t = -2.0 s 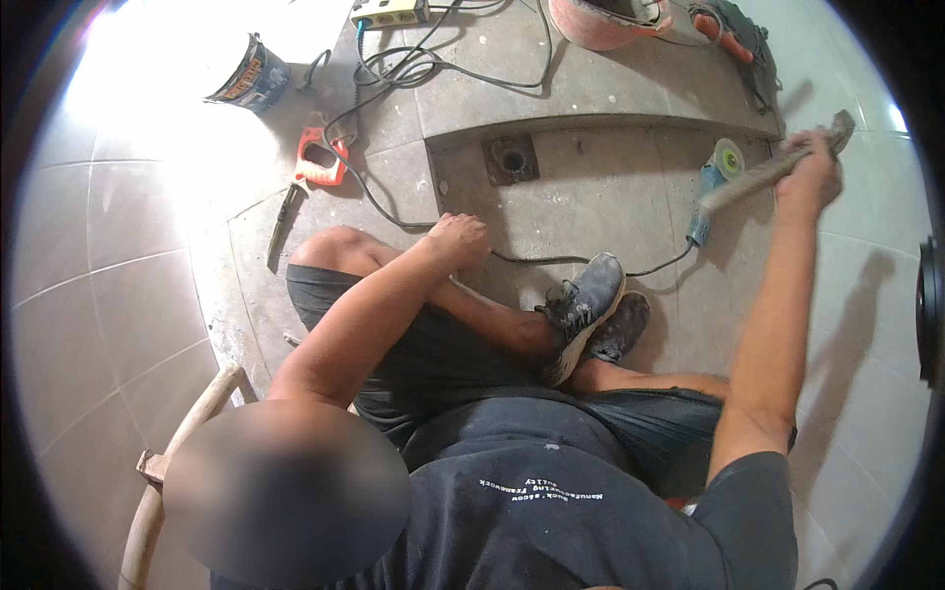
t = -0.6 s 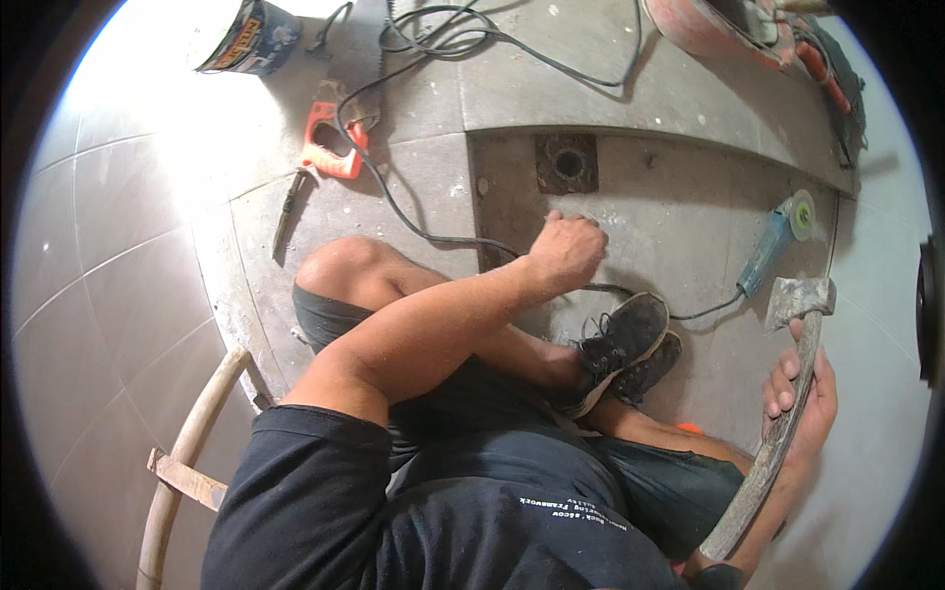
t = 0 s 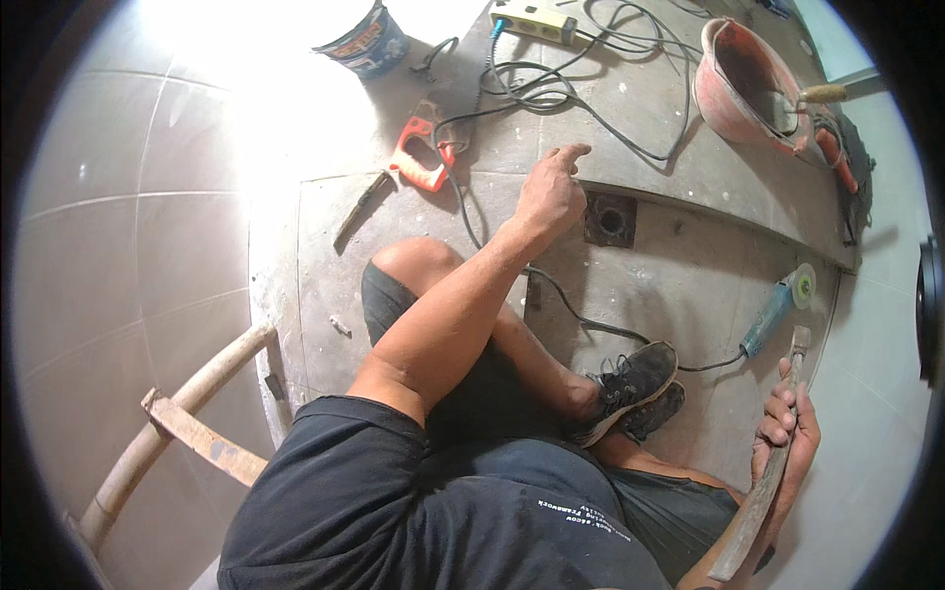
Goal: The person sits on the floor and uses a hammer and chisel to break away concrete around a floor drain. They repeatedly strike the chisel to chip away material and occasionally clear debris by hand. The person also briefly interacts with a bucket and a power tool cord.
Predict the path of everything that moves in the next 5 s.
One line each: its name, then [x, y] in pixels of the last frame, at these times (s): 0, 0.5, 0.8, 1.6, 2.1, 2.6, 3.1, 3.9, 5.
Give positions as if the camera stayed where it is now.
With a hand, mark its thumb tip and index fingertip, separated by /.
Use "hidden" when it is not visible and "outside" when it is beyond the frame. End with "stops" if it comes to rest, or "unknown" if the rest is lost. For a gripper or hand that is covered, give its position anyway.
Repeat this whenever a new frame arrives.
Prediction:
wooden-handled hatchet: [783, 428] [774, 440] [772, 447] [769, 438] [731, 386] [708, 359] [680, 298] [691, 286] [698, 305]
steel chisel: [359, 208] [375, 193] [384, 184] [629, 203] [604, 191] [630, 193] [653, 205] [672, 221] [670, 212]
left hand: [578, 177]/[581, 161] [394, 175]/[383, 165] [371, 192]/[365, 183] [635, 193]/[625, 179] [619, 192]/[610, 191] [640, 204]/[638, 194] [652, 215]/[651, 206] [661, 229]/[666, 218] [669, 224]/[654, 225]
right hand: [809, 384]/[789, 362] [802, 399]/[788, 377] [803, 408]/[791, 391] [792, 416]/[781, 378] [722, 377]/[729, 351] [693, 368]/[706, 343] [686, 279]/[677, 279] [698, 268]/[702, 260] [711, 275]/[714, 266]

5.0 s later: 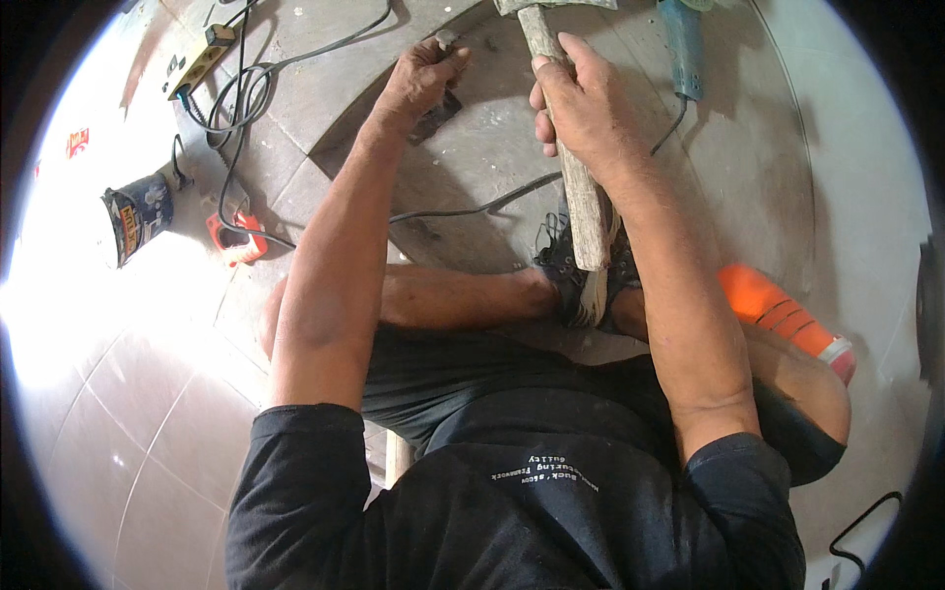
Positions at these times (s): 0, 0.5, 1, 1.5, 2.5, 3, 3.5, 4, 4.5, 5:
wooden-handled hatchet: [564, 103] [517, 87] [539, 103] [590, 134] [570, 121] [603, 121] [584, 123] [586, 113] [580, 115] [579, 133]
steel chisel: [442, 49] [453, 56] [464, 63] [481, 56] [488, 51] [490, 52] [490, 51] [476, 51] [481, 54] [496, 59]
left hand: [470, 53]/[461, 67] [474, 65]/[471, 75] [499, 75]/[481, 92] [507, 73]/[484, 82] [516, 70]/[490, 69] [515, 72]/[489, 69] [506, 74]/[494, 65] [503, 64]/[476, 65] [513, 65]/[485, 74] [522, 77]/[497, 78]
right hand: [538, 64]/[545, 47] [510, 99]/[522, 90] [524, 87]/[538, 73] [568, 40]/[580, 28] [552, 80]/[559, 71] [595, 47]/[590, 65] [587, 53]/[586, 64] [576, 67]/[575, 73] [565, 63]/[561, 71] [578, 89]/[582, 82]

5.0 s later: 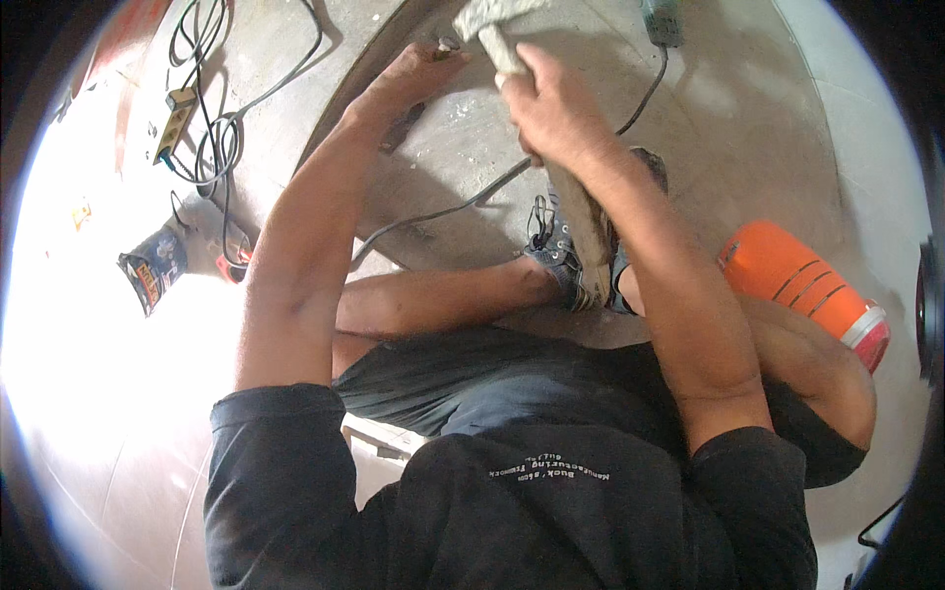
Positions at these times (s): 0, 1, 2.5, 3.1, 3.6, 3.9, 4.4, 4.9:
wooden-handled hatchet: [532, 111] [547, 101] [512, 93] [590, 26] [312, 41] [296, 92] [218, 42] hidden
steel chisel: [443, 49] [434, 46] [385, 56] [324, 133] [348, 146] [347, 146] [316, 157] [254, 197]
left hand: [473, 61]/[451, 66] [466, 53]/[440, 59] [418, 44]/[412, 60] [319, 115]/[333, 109] [346, 133]/[344, 134] [345, 132]/[346, 134] [293, 153]/[295, 152] [241, 185]/[242, 191]
right hand: [516, 65]/[523, 54] [515, 22]/outside [483, 47]/[488, 36] outside [254, 90]/[269, 30] [278, 137]/[287, 79] [299, 95]/[210, 18] unknown

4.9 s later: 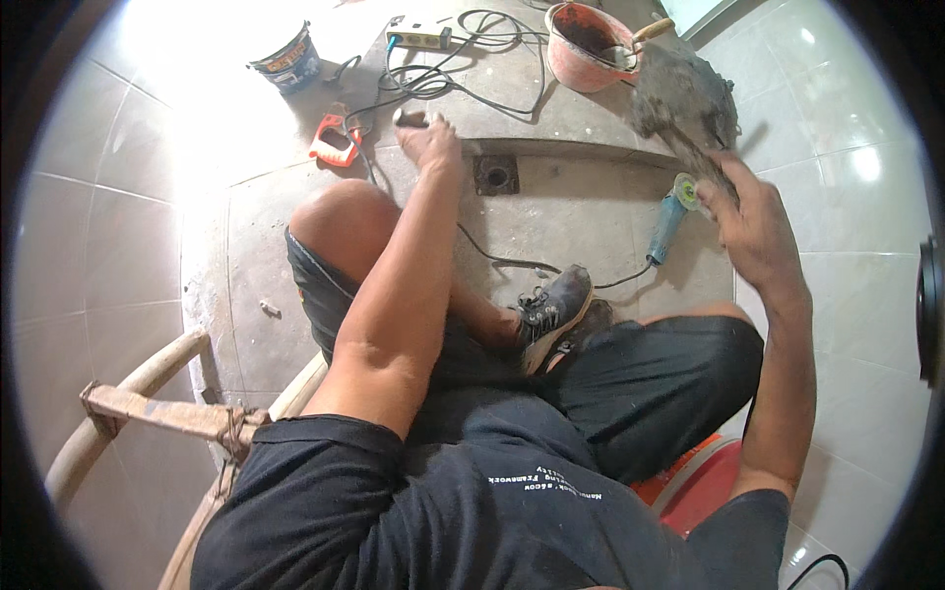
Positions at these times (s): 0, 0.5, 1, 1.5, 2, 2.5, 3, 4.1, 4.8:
wooden-handled hatchet: [709, 162] [673, 143] [629, 103] [532, 98] [469, 113] [434, 126] [425, 136] [402, 151] [433, 132]
steel chisel: [425, 124] [480, 104] [475, 166] [459, 187] [464, 190] [466, 183] [469, 183] [462, 194] [459, 179]
left hand: [435, 111]/[424, 114] [496, 103]/[483, 103] [482, 163]/[477, 166] [468, 178]/[464, 178] [474, 185]/[469, 184] [477, 177]/[474, 180] [481, 176]/[474, 179] [475, 183]/[473, 187] [474, 171]/[471, 175]
right hand: [709, 182]/[710, 164] [675, 150]/[675, 142] [640, 109]/[639, 103] [547, 101]/[553, 99] [482, 115]/[482, 110] [454, 123]/[448, 117] [443, 138]/[436, 132] [421, 149]/[414, 144] [453, 137]/[445, 129]

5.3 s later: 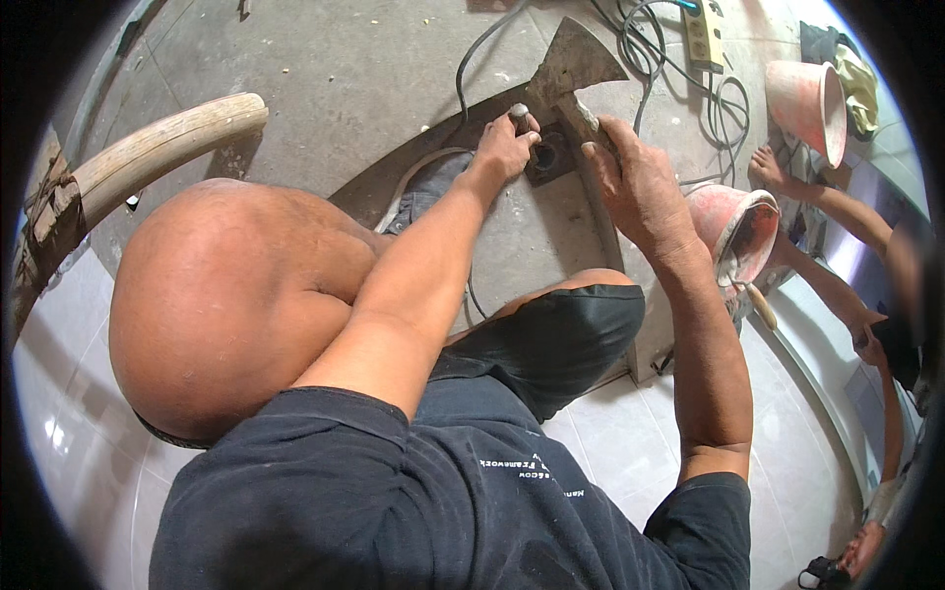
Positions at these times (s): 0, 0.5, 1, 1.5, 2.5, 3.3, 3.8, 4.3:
wooden-handled hatchet: [585, 118] [540, 108] [534, 95] [601, 83] [633, 255] [618, 280] [656, 309] [657, 373]
steel chisel: [521, 122] [522, 133] [521, 129] [542, 119] [583, 171] [586, 205] [578, 203] [568, 161]
left hand: [532, 133]/[530, 131] [540, 142]/[534, 137] [538, 138]/[532, 134] [555, 134]/[550, 130] [574, 184]/[575, 179] [574, 201]/[578, 195] [564, 201]/[568, 194] [558, 177]/[555, 160]
right hand: [593, 145]/[600, 130] [565, 137]/[571, 121] [562, 121]/[566, 107] [601, 114]/[606, 101] [629, 248]/[626, 242] [619, 281]/[619, 277] [643, 290]/[639, 285] [661, 374]/[666, 351]

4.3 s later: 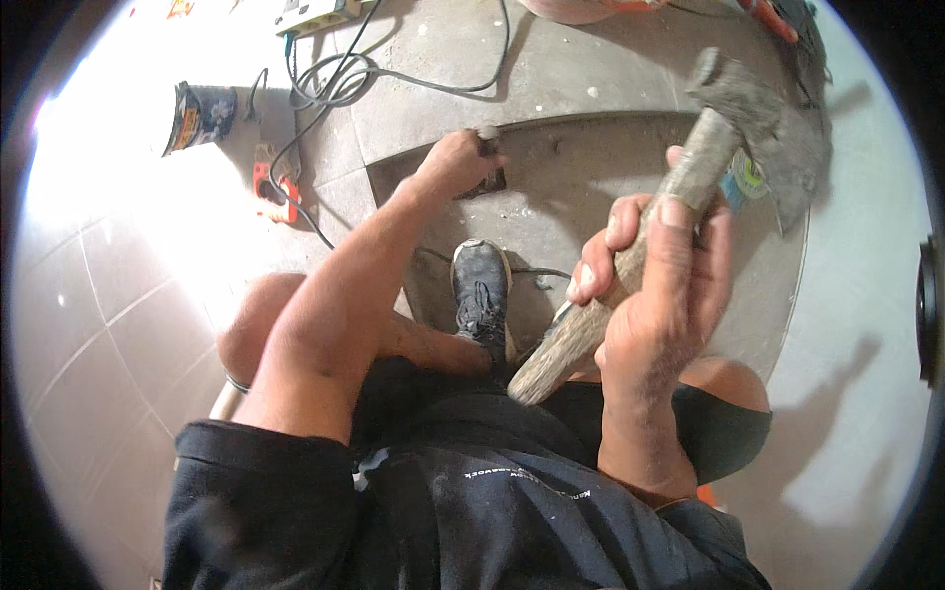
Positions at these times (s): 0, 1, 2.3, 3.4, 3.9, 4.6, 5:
wooden-handled hatchet: [682, 199] [560, 309] [482, 300] [474, 305] [472, 308] [483, 296] [481, 296]
steel chisel: [487, 145] [482, 213] [492, 214] stops
left hand: [500, 161]/[487, 156] [486, 214]/[492, 226] [499, 202]/[506, 207] [500, 198]/[504, 201] stops
right hand: [672, 201]/[661, 156] [534, 321]/[553, 290] [483, 306]/[514, 294] [475, 315]/[505, 302] [471, 318]/[498, 305] [487, 307]/[509, 295] [483, 305]/[507, 295]

